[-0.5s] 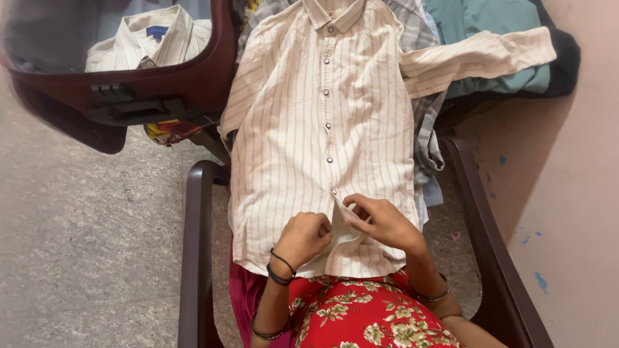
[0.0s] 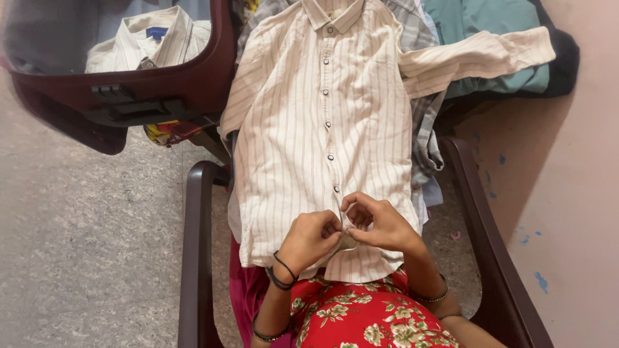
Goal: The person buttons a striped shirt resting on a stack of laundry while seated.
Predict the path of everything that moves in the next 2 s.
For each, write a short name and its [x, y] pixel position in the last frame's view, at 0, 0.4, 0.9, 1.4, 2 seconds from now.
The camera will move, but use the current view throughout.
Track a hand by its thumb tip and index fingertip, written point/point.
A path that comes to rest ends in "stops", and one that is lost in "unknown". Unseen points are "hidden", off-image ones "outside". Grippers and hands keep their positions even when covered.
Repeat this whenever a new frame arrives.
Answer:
left hand: [341, 233]/[339, 227] [338, 228]/[337, 224] [331, 216]/[333, 212] [329, 204]/[325, 206] [333, 199]/[327, 200]
right hand: [352, 232]/[344, 212] [346, 225]/[342, 210] [350, 223]/[342, 208] [335, 218]/[337, 200] [349, 195]/[361, 190]

